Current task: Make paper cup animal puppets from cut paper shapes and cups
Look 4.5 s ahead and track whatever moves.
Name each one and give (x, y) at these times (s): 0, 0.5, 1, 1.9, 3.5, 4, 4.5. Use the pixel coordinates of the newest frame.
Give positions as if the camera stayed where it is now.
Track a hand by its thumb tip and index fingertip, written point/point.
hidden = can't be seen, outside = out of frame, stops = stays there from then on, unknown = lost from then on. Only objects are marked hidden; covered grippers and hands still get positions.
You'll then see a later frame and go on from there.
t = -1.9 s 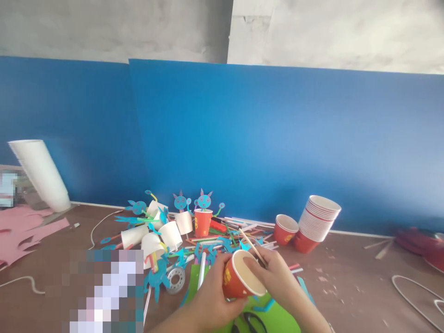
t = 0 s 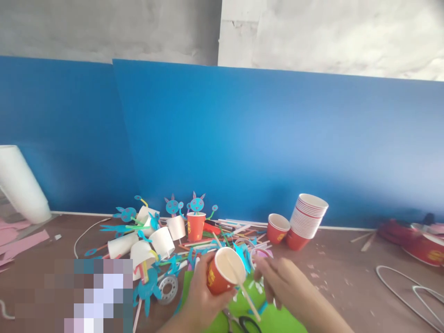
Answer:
red paper cup: (225, 271) (231, 282) (222, 273) (226, 272) hidden (206, 251) (199, 245)
wooden stick: (239, 281) (226, 297) (315, 233) (241, 264) hidden (259, 268) (260, 285)
black-handled scissors: (236, 320) (236, 320) (236, 320) (236, 320) (236, 320) (236, 320) (227, 312)
left hand: (232, 290)/(220, 256) (239, 303)/(227, 261) (228, 285)/(217, 253) (231, 292)/(228, 255) unknown
right hand: (250, 258)/(255, 284) (233, 247)/(236, 267) (317, 223)/(304, 230) (242, 262)/(241, 271) (208, 297)/(195, 301) (257, 272)/(243, 241) (243, 305)/(228, 296)

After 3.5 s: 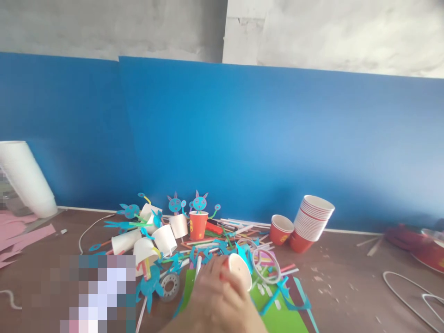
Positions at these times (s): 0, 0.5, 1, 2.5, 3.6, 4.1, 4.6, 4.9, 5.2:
red paper cup: hidden (208, 250) (201, 244) (199, 248) (199, 244) (196, 238) (210, 253) (216, 258) (220, 265)
wooden stick: hidden (262, 269) (263, 286) (263, 286) (263, 286) (263, 286) (264, 290) (271, 296) (247, 301)
black-handled scissors: (238, 320) (238, 320) (228, 311) (213, 284) (212, 287) (219, 297) (227, 310) stops
right hand: (209, 297)/(196, 299) (259, 273)/(246, 242) (245, 305)/(229, 296) (224, 291)/(210, 263) (221, 287)/(209, 261) unknown

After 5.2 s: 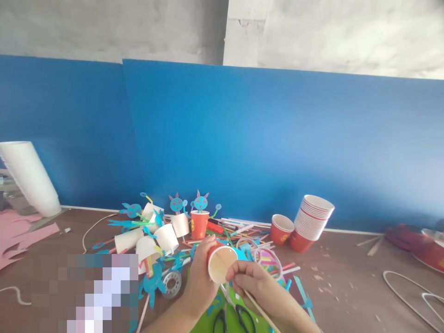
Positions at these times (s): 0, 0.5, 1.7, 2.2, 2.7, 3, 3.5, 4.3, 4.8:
red paper cup: (221, 264) (222, 264) (229, 275) (226, 265) (232, 283) (207, 243) (186, 230) (215, 250) (214, 244)
wooden stick: (248, 294) (249, 295) hidden hidden (239, 276) (222, 266) (256, 219) (236, 242) (253, 234)
left hand: (224, 266)/(215, 245) (219, 265)/(215, 244) (224, 276)/(227, 252) (228, 275)/(224, 250) (241, 290)/(229, 262) (217, 253)/(217, 232) (185, 223)/(192, 222) (203, 240)/(222, 272) (205, 236)/(224, 247)
right hand: (235, 283)/(228, 280) (233, 282)/(225, 278) (234, 280)/(233, 295) unknown

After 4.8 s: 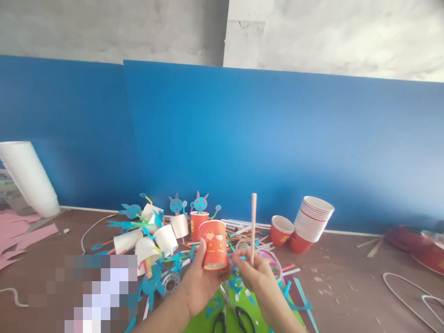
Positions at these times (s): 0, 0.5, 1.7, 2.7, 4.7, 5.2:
red paper cup: (214, 245) (224, 258) (223, 262) (226, 267) (225, 258) (225, 258)
wooden stick: (253, 236) (255, 237) (237, 257) (221, 267) (242, 235) (239, 239)
left hand: (205, 237)/(223, 249) (214, 253)/(229, 259) (217, 265)/(230, 257) (220, 267)/(231, 260) (234, 271)/(222, 251) unknown
right hand: (232, 255)/(234, 263) (239, 250)/(238, 256) (238, 257)/(236, 258) (243, 269)/(247, 273) (230, 266)/(231, 271) (229, 263)/(228, 270)

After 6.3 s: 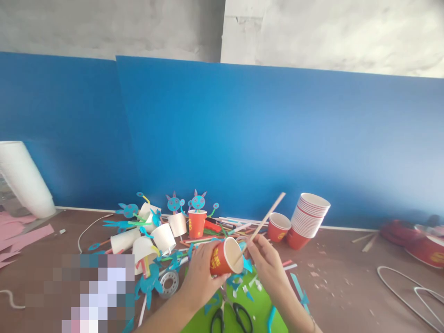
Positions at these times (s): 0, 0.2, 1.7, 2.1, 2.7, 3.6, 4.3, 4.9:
red paper cup: (226, 257) (228, 261) (191, 225) (219, 250) (207, 273) (203, 264) (201, 258) (197, 253)
wooden stick: (260, 228) (252, 229) (256, 236) hidden hidden hidden hidden hidden
left hand: (224, 274)/(221, 244) (220, 275)/(225, 246) (204, 230)/(197, 224) (227, 269)/(218, 242) (210, 292)/(205, 259) (206, 274)/(193, 246) (204, 269)/(191, 241) (201, 263)/(190, 240)
right hand: (246, 238)/(247, 249) (237, 245)/(242, 260) unknown

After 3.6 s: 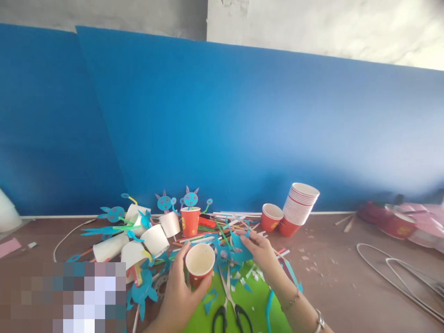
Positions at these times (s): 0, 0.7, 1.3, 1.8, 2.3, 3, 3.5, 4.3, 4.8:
red paper cup: (200, 265) (198, 258) (194, 254) (196, 256) (197, 259) (220, 293) (202, 249) (202, 261) (200, 260)
black-handled scissors: (229, 299) (229, 299) (229, 299) (229, 299) (229, 299) (229, 299) (229, 299) (229, 299) (219, 322)
blue paper animal cutout: (240, 248) (236, 249) (234, 249) (237, 247) (233, 251) (233, 252) hidden hidden (225, 257)
white marker with red cap: (187, 281) (187, 281) (187, 281) (187, 281) (187, 281) (187, 281) hidden hidden (170, 253)
left hand: (204, 272)/(188, 245) (201, 267)/(186, 240) (198, 262)/(185, 239) (197, 263)/(186, 241) (198, 266)/(187, 240) (216, 308)/(219, 275) (194, 267)/(198, 250) (176, 276)/(185, 247) (181, 261)/(186, 259)
right hand: (239, 234)/(235, 234) (240, 239)/(235, 237) (240, 239)/(239, 234) (246, 238)/(248, 231) (249, 239)/(243, 234) (242, 245)/(235, 243) (219, 266)/(207, 230) (205, 272)/(204, 239) (213, 316)/(206, 307)

